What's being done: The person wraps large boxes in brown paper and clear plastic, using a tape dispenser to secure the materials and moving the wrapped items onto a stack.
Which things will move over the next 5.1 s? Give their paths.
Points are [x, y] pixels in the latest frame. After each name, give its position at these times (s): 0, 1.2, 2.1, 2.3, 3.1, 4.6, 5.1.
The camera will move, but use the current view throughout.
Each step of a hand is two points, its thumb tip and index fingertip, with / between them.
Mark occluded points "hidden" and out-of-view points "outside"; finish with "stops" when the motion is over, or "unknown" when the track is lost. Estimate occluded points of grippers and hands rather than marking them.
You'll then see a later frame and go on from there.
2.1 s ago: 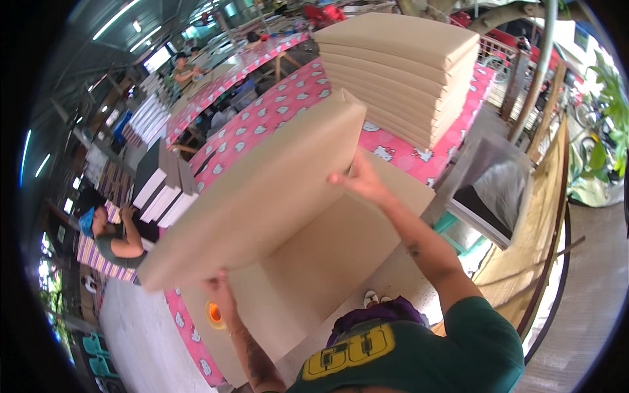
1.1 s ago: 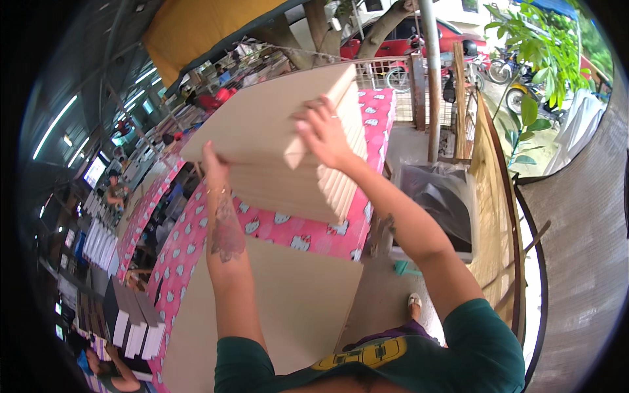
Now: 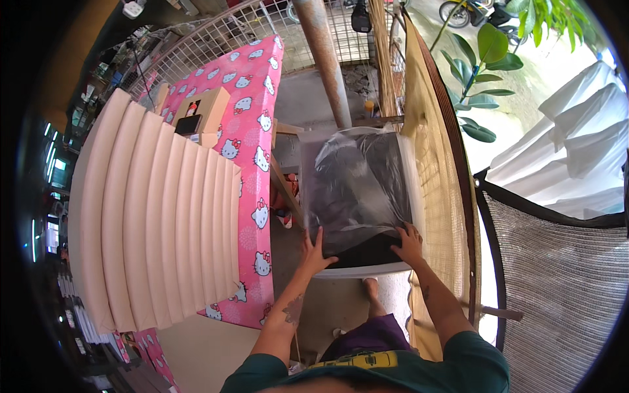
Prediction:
bundle of black boards in clear plastic: [359, 198] [363, 209] [364, 207] [368, 209] outside outside outside
left hand: [333, 250]/[321, 226] [309, 276]/[309, 269] [321, 197]/[321, 207] [321, 207]/[313, 217] outside unknown
right hand: [396, 241]/[400, 229] [423, 274]/[422, 271] [404, 187]/[406, 192] [411, 193]/[411, 196] [232, 370]/[228, 329] [233, 381]/[235, 376] unknown

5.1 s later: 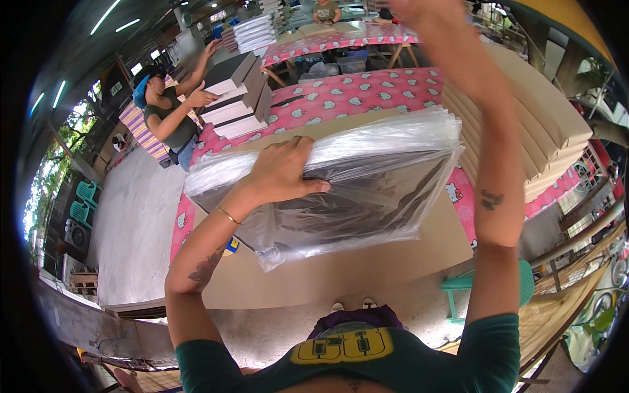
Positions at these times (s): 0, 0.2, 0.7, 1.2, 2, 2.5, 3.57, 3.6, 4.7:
bundle of black boards in clear plastic: [329, 192] [325, 196] [321, 197] [322, 193] [323, 209] [202, 147] [285, 187] [285, 190] [262, 207]
brown wrapping paper sheet: [329, 265] [329, 265] [329, 265] [329, 265] [329, 265] [329, 265] [329, 265] [329, 265] [314, 280]
left hand: [327, 189]/[307, 150] [326, 194]/[307, 155] [226, 150]/[229, 129] [133, 194]/[138, 174] [289, 225]/[267, 186] [222, 220]/[211, 205] [264, 227]/[259, 233] [264, 227]/[259, 235] [243, 241]/[230, 224]
right hand: [382, 52]/[362, 25] [347, 141]/[348, 116] [346, 175]/[359, 137] [475, 128]/[466, 113] [447, 203]/[444, 193] [234, 49]/[296, 26] [364, 182]/[372, 184] [361, 182]/[369, 185] [449, 238]/[473, 235]

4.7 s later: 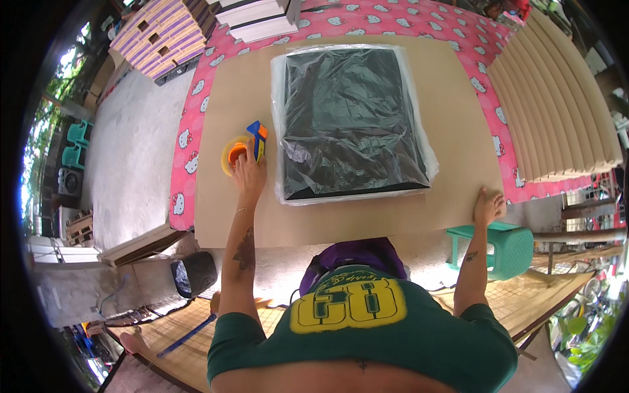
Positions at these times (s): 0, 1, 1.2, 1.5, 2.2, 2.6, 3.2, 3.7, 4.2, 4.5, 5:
brown wrapping paper sheet: [349, 211] [379, 112] [394, 118] [352, 129] [346, 135] [354, 124] [349, 125] [335, 123] [340, 127] [336, 122] [345, 126]
orange and blue tape dispenser: [243, 153] [457, 140] [460, 147] stops
left hand: [264, 160]/[250, 140] [461, 161]/[476, 149] [386, 106]/[377, 86] [207, 194]/[191, 198] [194, 199]/[192, 196] [308, 173]/[305, 175] [265, 116]/[264, 113] [271, 93]/[279, 101] [294, 87]/[289, 84] [323, 103]/[312, 84] [338, 124]/[331, 123]
right hand: [483, 189]/[503, 193] [376, 211]/[372, 193] [393, 183]/[388, 168] [387, 174]/[385, 163] [390, 174]/[390, 162] [386, 186]/[388, 164] [418, 111]/[419, 105] [404, 120]/[399, 129] [378, 156]/[393, 153] [359, 155]/[368, 135] [353, 161]/[354, 129]

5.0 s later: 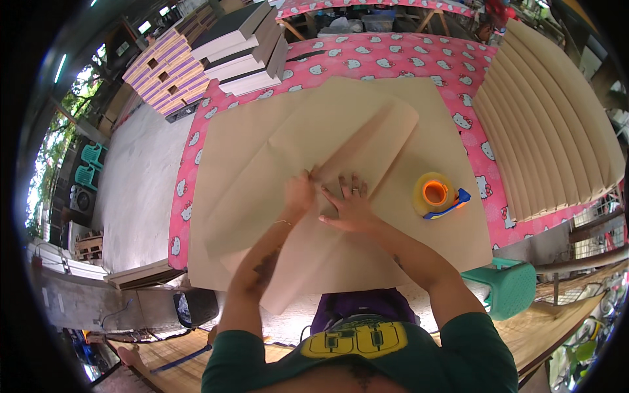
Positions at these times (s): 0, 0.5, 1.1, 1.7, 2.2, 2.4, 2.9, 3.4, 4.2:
brown wrapping paper sheet: [314, 187] [320, 181] [315, 182] [318, 185] [319, 186] [319, 186] [319, 186] [319, 186] [291, 199]
orange and blue tape dispenser: [437, 196] [437, 196] [431, 193] [329, 168] [331, 182] [343, 174] [349, 171] [258, 272] [186, 222]
left hand: [312, 182]/[307, 181] [318, 195]/[315, 192] [434, 219]/[450, 200] [320, 162]/[320, 151] [326, 174]/[326, 159] [345, 163]/[344, 153] [373, 149]/[361, 151] [271, 277]/[270, 266] [200, 212]/[193, 199]
right hand: [325, 219]/[326, 187] [322, 221]/[326, 191] [315, 211]/[318, 192] [341, 185]/[344, 179] [344, 156]/[342, 159] [361, 147]/[359, 146] [363, 149]/[358, 140] [355, 157]/[354, 138] [279, 267]/[276, 242]

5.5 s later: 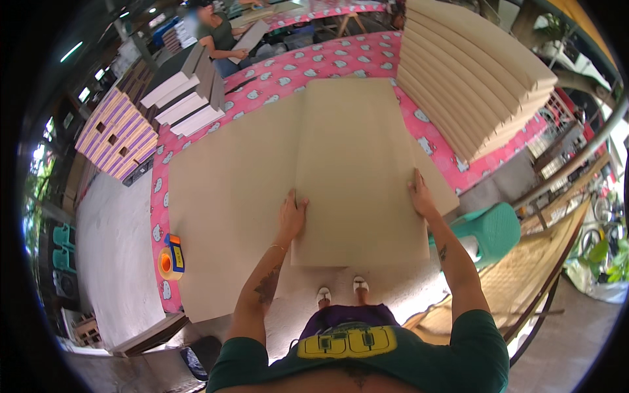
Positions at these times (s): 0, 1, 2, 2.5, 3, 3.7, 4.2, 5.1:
brown wrapping paper sheet: [356, 175] [347, 181] [349, 182] [348, 181] [356, 181] [362, 177] [352, 173] [332, 178]
left hand: [308, 201]/[297, 198] [333, 280]/[321, 255] [310, 195]/[311, 197] [317, 259]/[323, 244] [319, 251]/[313, 236] [391, 236]/[383, 230] [378, 249]/[376, 235] [362, 252]/[363, 236]
right hand: [408, 184]/[416, 169] [353, 232]/[343, 226] [332, 242]/[343, 226] [340, 225]/[346, 213] [333, 229]/[336, 217] [416, 223]/[403, 204] [396, 217]/[403, 191] [383, 241]/[381, 248]

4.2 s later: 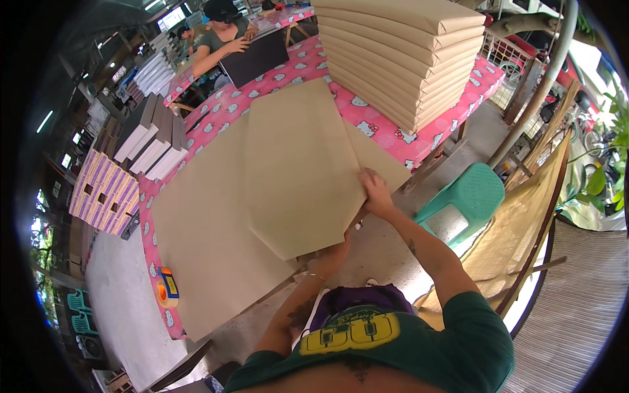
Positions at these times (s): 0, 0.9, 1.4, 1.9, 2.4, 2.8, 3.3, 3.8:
brown wrapping paper sheet: [303, 169] [288, 177] [298, 173] [291, 172] [300, 176] [302, 169] stops
left hand: [346, 237]/[342, 223] [333, 243]/[331, 227] [266, 220]/[274, 227] [285, 248]/[293, 254] [295, 221]/[304, 205] [309, 238]/[317, 216] [280, 255]/[286, 232] [283, 245]/[291, 224]
right hand: [360, 202]/[359, 175] [347, 228]/[349, 236] [280, 212]/[283, 202] [277, 206]/[282, 204] [345, 195]/[369, 182] [327, 212]/[359, 199] [319, 227]/[349, 210] [360, 219]/[353, 205]

